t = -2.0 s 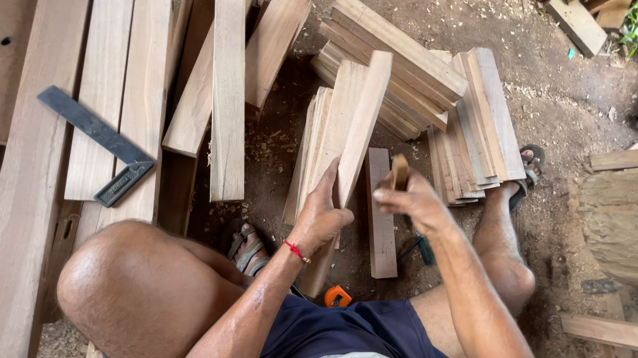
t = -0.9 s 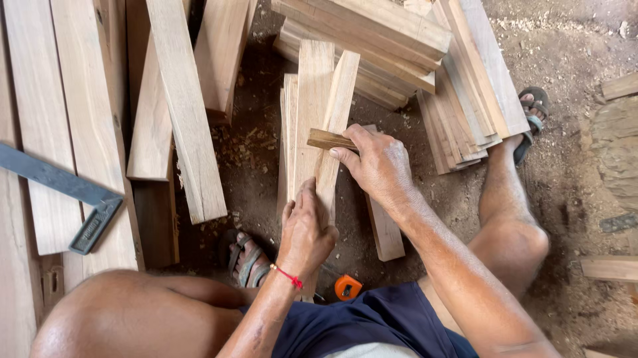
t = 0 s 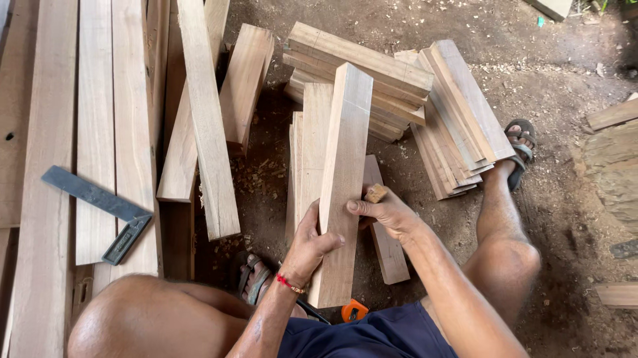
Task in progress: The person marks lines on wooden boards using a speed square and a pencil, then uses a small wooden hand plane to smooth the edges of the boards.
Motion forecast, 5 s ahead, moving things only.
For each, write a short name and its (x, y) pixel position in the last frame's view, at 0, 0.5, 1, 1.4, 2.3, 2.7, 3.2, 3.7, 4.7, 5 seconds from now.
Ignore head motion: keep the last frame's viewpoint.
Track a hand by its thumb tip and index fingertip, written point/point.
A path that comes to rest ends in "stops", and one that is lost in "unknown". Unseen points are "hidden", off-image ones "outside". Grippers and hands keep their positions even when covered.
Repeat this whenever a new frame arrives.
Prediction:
small wooden marking gauge: (375, 196) (400, 169) (346, 168) (334, 156) (329, 161) (338, 127) (356, 170) (318, 217) (315, 180) (341, 192)
pale wooden board with brown patch: (342, 184) (312, 184) (336, 181) (331, 172) (335, 166) (329, 172) (321, 141) (322, 147) (322, 141) (326, 138)
left hand: (340, 241)/(330, 196) (207, 195)/(268, 168) (341, 232)/(314, 191) (336, 234)/(310, 191) (333, 240)/(308, 192) (335, 233)/(312, 187) (334, 239)/(301, 190) (334, 232)/(306, 194) (330, 231)/(304, 193) (334, 234)/(308, 190)
right hand: (352, 210)/(344, 196) (381, 167)/(382, 150) (348, 160)/(331, 158) (338, 166)/(335, 152) (334, 167)/(335, 156) (340, 135)/(343, 131) (360, 170)/(361, 165) (324, 223)/(334, 212) (319, 187)/(334, 176) (328, 203)/(347, 193)

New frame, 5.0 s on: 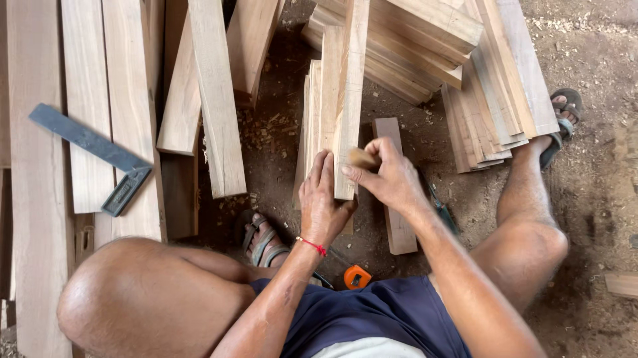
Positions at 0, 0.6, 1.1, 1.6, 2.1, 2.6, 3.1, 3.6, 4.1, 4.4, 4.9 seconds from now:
small wooden marking gauge: (363, 159) (365, 154) (349, 147) (467, 166) outside (543, 286) (532, 253) (583, 222) (385, 187) (400, 185) (390, 191)
pale wooden board with brown patch: (350, 94) (333, 83) (340, 94) (412, 138) (614, 235) (547, 250) (554, 210) (551, 200) stops
pale wooden board: (330, 104) (330, 104) (330, 104) (330, 104) (330, 104) (330, 104) (330, 104) (318, 128) (304, 129) (302, 130) (311, 129)
left hand: (351, 204)/(326, 154) (353, 208)/(318, 164) (361, 212)/(337, 160) (353, 228)/(343, 170) (351, 210)/(334, 164) (350, 210)/(333, 166) (342, 199)/(332, 160) (339, 202)/(290, 155) (281, 168)/(278, 161) (280, 168)/(279, 165) (326, 192)/(279, 154)
right hand: (347, 171)/(369, 160) (349, 166)/(350, 149) (335, 165)/(347, 154) (451, 174)/(431, 173) outside/(635, 249) (553, 269)/(546, 267) (566, 234)/(552, 238) (609, 142)/(595, 145) (391, 186)/(386, 167) (407, 176)/(397, 169) (397, 183)/(389, 177)

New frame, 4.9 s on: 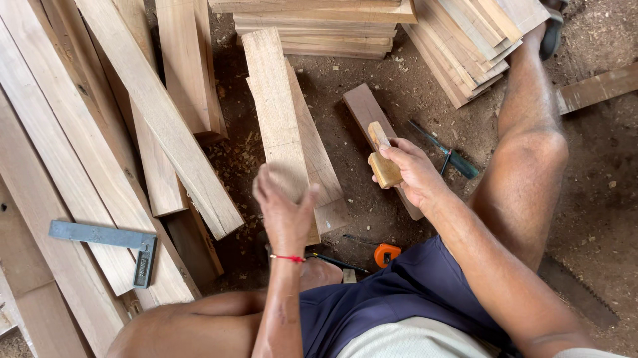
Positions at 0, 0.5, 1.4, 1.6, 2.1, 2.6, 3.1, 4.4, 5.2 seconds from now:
small wooden marking gauge: (383, 157) (376, 156) (289, 134) (279, 141) (261, 107) (263, 112) (336, 135) (280, 131) (339, 131)
pale wooden board: (280, 129) (288, 135) (279, 146) (278, 143) (273, 133) (277, 148) (269, 136) (270, 88) (261, 80)
left hand: (314, 186)/(258, 167) (323, 206)/(284, 166) (318, 194)/(276, 166) (316, 196)/(277, 163) (319, 200)/(274, 161) (316, 199)/(274, 164) (323, 232)/(278, 191) (326, 172)/(284, 147) (313, 170)/(278, 151)
right hand: (385, 148)/(379, 142) (376, 150)/(372, 146) (301, 148)/(290, 123) (291, 150)/(288, 130) (267, 115)/(280, 98) (276, 124)/(284, 104) (336, 128)/(336, 124) (285, 140)/(297, 121) (314, 144)/(325, 141)

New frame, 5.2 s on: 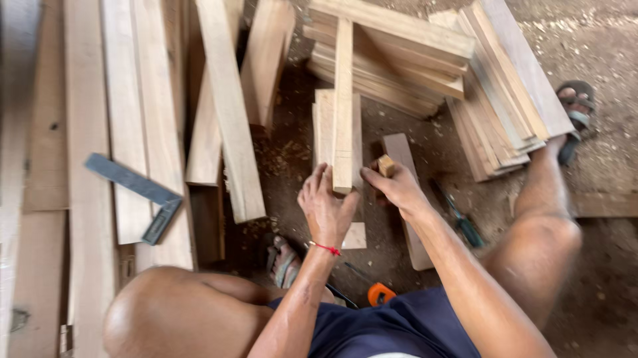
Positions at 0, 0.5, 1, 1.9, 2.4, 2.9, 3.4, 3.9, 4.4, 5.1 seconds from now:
small wooden marking gauge: (386, 167) (379, 184) (425, 187) (423, 114) (367, 130) (397, 91) (395, 92) (369, 100) (369, 82) (361, 80)
pale wooden board: (343, 104) (340, 135) (384, 135) (379, 183) (359, 202) (356, 186) (358, 199) stops
left hand: (354, 193)/(328, 168) (357, 214)/(346, 207) (373, 232)/(352, 205) (324, 249)/(334, 241) (336, 267)/(347, 266) (371, 179)/(337, 142) (370, 172)/(351, 137) (368, 175)/(348, 138) (359, 173)/(346, 138) (368, 174)/(342, 141)
right hand: (363, 171)/(368, 173) (361, 191)/(359, 192) (398, 204)/(393, 186) (442, 117)/(410, 112) (364, 120)/(359, 120) (395, 107)/(402, 96) (406, 106)/(406, 89) (376, 106)/(375, 89) (365, 88)/(376, 80) (359, 87)/(370, 72)

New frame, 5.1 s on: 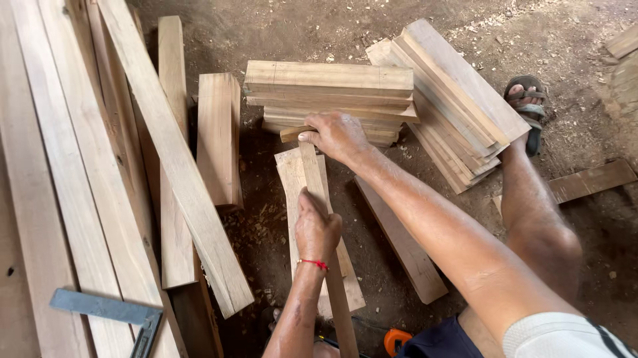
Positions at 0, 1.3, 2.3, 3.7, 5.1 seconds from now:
small wooden marking gauge: (297, 133) (350, 235) (305, 235) outside (610, 223)
pale wooden board: (327, 244) (302, 189) (307, 187) outside (579, 213)
left hand: (329, 217)/(298, 192) (339, 270)/(300, 244) (338, 269)/(305, 237) (398, 236)/(382, 211) (314, 231)/(308, 209)
right hand: (297, 140)/(304, 123) (358, 244)/(356, 226) (306, 234)/(313, 223) outside (590, 217)/(601, 213)

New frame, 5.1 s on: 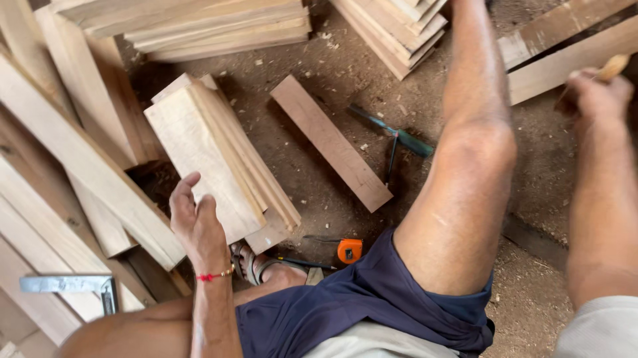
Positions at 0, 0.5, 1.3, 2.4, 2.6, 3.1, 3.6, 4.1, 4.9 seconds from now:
small wooden marking gauge: (598, 78) (342, 62) (276, 172) (245, 149) (178, 123) (148, 151) (149, 141) (172, 120) (187, 191)
reddish-brown wooden board: (331, 143) (331, 143) (256, 157) (208, 208) (219, 215) (225, 220) (224, 219) (200, 201) (157, 132)
left hand: (207, 200)/(195, 178) (183, 204)/(161, 183) (198, 205)/(202, 183) (221, 225)/(180, 189) (218, 204)/(173, 181) (215, 201)/(169, 170) (217, 201)/(167, 169) (233, 244)/(184, 225) (244, 215)/(189, 204)
right hand: (571, 76)/(588, 66) (353, 82)/(354, 73) (253, 186)/(263, 159) (248, 167)/(255, 137) (197, 136)/(187, 110) (149, 152)/(151, 127) (149, 142)/(152, 122) (174, 124)/(181, 110) (190, 200)/(201, 183)

